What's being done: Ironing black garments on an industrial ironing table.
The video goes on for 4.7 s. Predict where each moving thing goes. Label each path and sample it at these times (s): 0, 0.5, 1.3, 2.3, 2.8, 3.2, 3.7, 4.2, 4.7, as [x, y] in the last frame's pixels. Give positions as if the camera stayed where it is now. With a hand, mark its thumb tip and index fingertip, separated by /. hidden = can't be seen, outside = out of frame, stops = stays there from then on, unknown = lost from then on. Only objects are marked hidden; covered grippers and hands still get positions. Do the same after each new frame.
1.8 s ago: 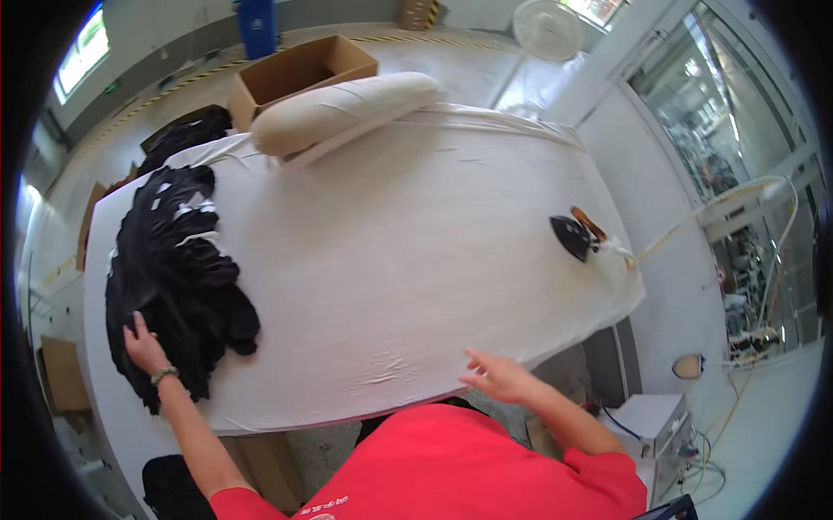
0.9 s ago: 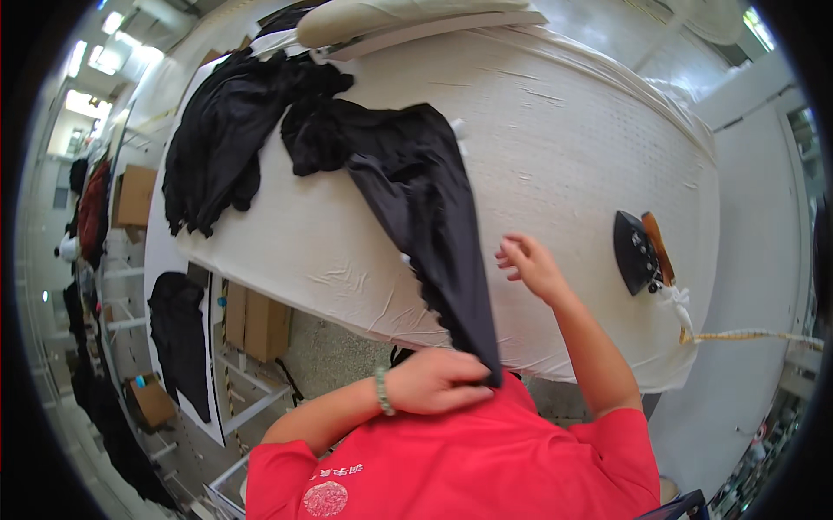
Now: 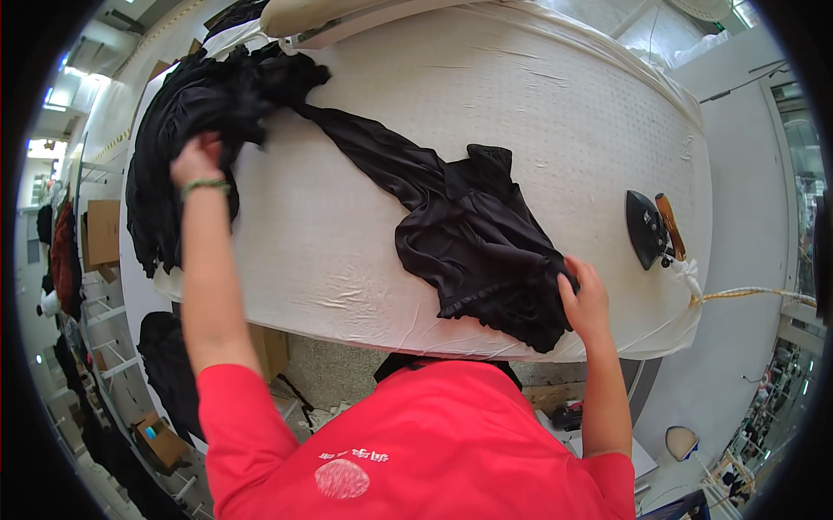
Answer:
black long-sleeved blouse: [475, 247] [479, 246] [434, 262] [493, 107] [428, 205] [434, 221] stops
blue-framed eyeglasses: hidden hidden hidden hidden hidden hidden [655, 394] [650, 304] [635, 297]
left hand: [198, 138]/[201, 136] [402, 167]/[409, 137] [360, 156]/[369, 142] [109, 45]/[112, 35] [253, 263]/[247, 241] unknown
right hand: [563, 277]/[568, 260] [532, 208]/[532, 192] [739, 449]/[741, 434] [771, 352]/[772, 338] [690, 314]/[686, 313] unknown

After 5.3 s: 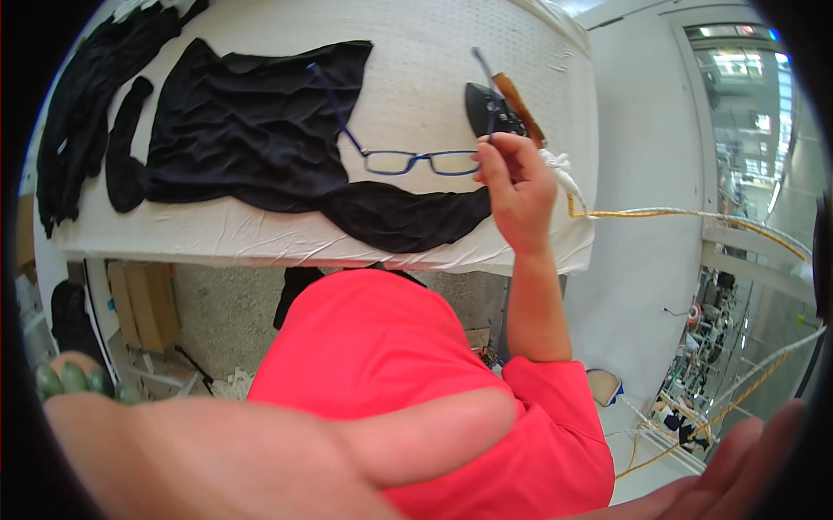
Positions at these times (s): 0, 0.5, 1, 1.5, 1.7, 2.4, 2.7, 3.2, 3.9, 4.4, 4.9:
black long-sleeved blouse: [254, 130] [254, 130] [254, 130] [254, 130] [254, 130] [254, 130] [254, 130] [254, 130] [254, 130] [259, 140] [236, 29]
blue-framed eyeglasses: [422, 159] [413, 155] [415, 154] [410, 153] [402, 151] [420, 143] [402, 139] [354, 273] hidden hidden hidden
left hand: [469, 476]/[564, 469] [341, 433]/[376, 485] [461, 485]/[562, 509] [411, 492]/[521, 515] [296, 509]/outside [416, 436]/[516, 478] outside [214, 335]/[182, 289] unknown
right hand: [483, 149]/[485, 141] [471, 146]/[474, 139] [477, 140]/[477, 133] [469, 146]/[471, 138] [458, 142]/[460, 139] [479, 137]/[478, 132] [468, 136]/[467, 129] [494, 264]/[521, 220] [667, 339]/[677, 324] [492, 198]/[513, 195] [631, 150]/[621, 137]

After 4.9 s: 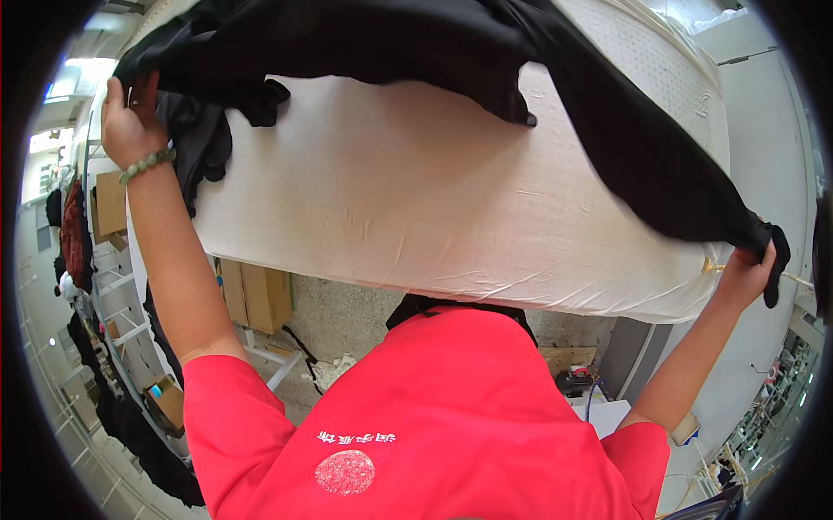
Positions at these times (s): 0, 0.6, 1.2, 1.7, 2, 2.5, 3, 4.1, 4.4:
black long-sleeved blouse: [391, 39] [392, 136] [391, 127] [388, 122] [393, 123] [378, 36] [348, 134] [359, 140] [268, 34]
left hand: [117, 83]/[130, 73] [373, 195]/[376, 182] [406, 180]/[395, 163] [366, 198]/[368, 184] [436, 196]/[432, 207] [114, 52]/[142, 22] [336, 247]/[329, 243] [290, 197]/[297, 196] [192, 16]/[198, 17]
right hand: [763, 236]/[759, 220] [654, 290]/[658, 288] [621, 323]/[624, 322] [670, 333]/[670, 328] [664, 323]/[661, 322] [775, 215]/[771, 200] [671, 236]/[678, 222] [623, 266]/[630, 245] [752, 156]/[737, 133]

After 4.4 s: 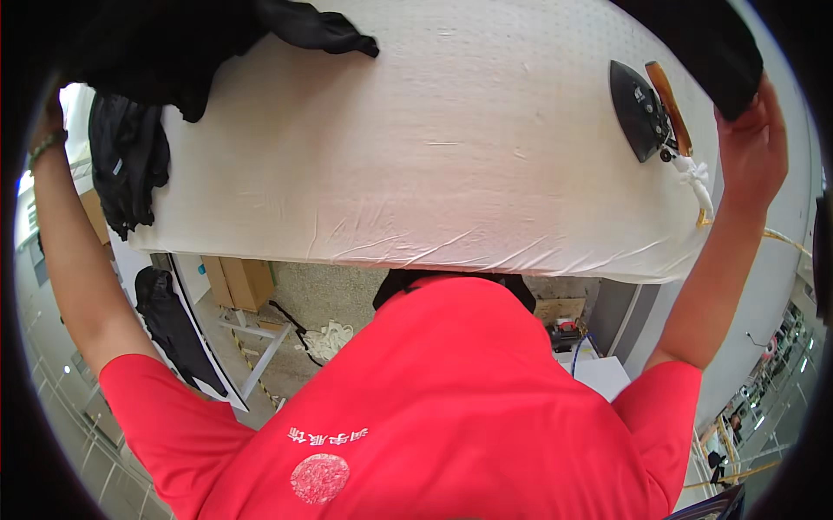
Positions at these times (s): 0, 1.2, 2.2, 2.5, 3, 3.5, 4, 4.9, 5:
black long-sleeved blouse: [169, 45] [303, 106] [307, 67] [303, 63] [302, 62] [292, 91] [308, 107] [330, 147] [328, 150]
black steam iron with wooden handle: [647, 110] [647, 110] [647, 110] [647, 110] [647, 110] [647, 110] [647, 110] [631, 109] [611, 117]
left hand: [94, 65]/[103, 60] [239, 225]/[236, 219] [359, 136]/[356, 128] [358, 125]/[349, 116] [361, 119]/[351, 109] [472, 185]/[483, 161] [537, 218]/[537, 199] [596, 215]/[596, 200] [597, 216]/[597, 200]
right hand: [741, 83]/[718, 54] [592, 235]/[589, 217] [594, 196]/[601, 196] [598, 189]/[605, 190] [601, 181]/[608, 182] [598, 181]/[603, 180] [595, 177]/[598, 176] [642, 105]/[654, 96] [623, 107]/[631, 96]

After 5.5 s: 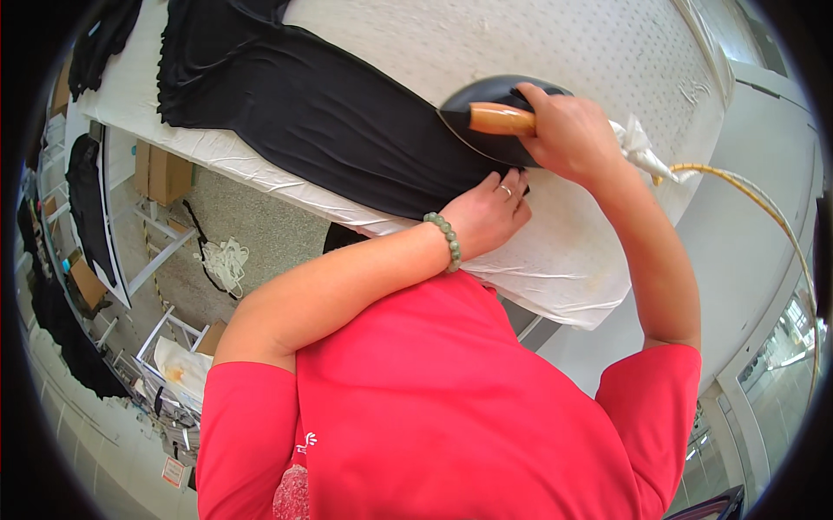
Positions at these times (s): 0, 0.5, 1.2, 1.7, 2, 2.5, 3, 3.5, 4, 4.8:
black long-sleeved blouse: [247, 58] [264, 78] [265, 67] [248, 80] [258, 29] [279, 28] [290, 31] outside [305, 28] [286, 66]
black steam iron with wooden handle: [501, 120] [489, 117] [422, 61] [344, 23] [345, 23] [522, 12] outside stops
left hand: [512, 218]/[517, 201] [292, 32]/[293, 21] [319, 11]/[312, 1] [328, 8]/outside [187, 43]/[184, 32] [183, 107]/[182, 96] [190, 116]/[188, 114] [114, 28]/[122, 26] [202, 97]/[207, 106] [209, 144]/[214, 161]
right hand: [529, 126]/[528, 94] [518, 136]/[515, 100] [454, 84]/[456, 46] [363, 27]/[381, 9] [362, 24]/[382, 5] [546, 2]/[570, 7] [546, 187]/[577, 195] [612, 113]/[616, 112] [603, 229]/[609, 243] [320, 123]/[306, 93]

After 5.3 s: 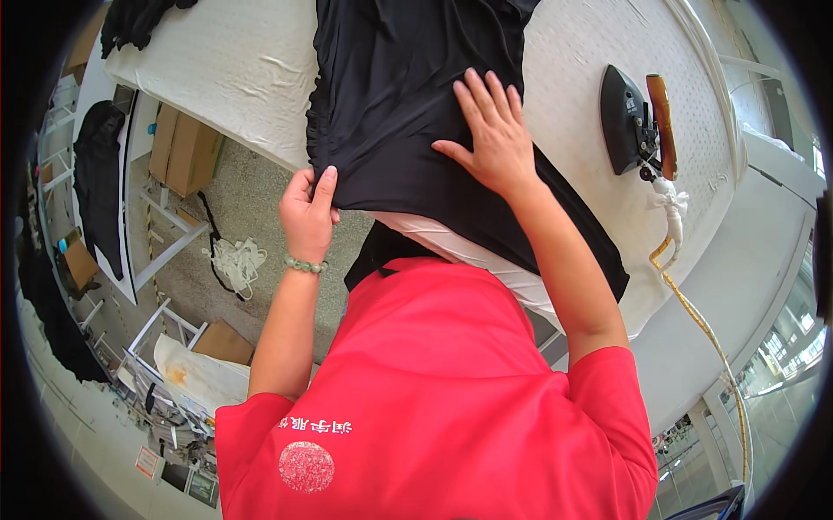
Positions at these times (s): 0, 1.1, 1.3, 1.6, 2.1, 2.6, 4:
black long-sleeved blouse: [416, 97] [463, 100] [454, 54] [428, 34] [414, 78] [423, 94] [416, 118]
black steam iron with wooden handle: [634, 122] [634, 122] [634, 122] [634, 122] [634, 122] [634, 122] [530, 185]
left hand: [330, 170]/[331, 184] [460, 191]/[446, 161] outside [258, 12]/[272, 17] [332, 159]/[331, 164] [341, 174]/[334, 184] [321, 196]/[327, 182]
right hand: [446, 135]/[461, 90] [612, 281]/[607, 290] [666, 264]/[660, 260] [703, 272]/[697, 261] [622, 268]/[619, 277] [631, 267]/[641, 262] [553, 200]/[567, 165]

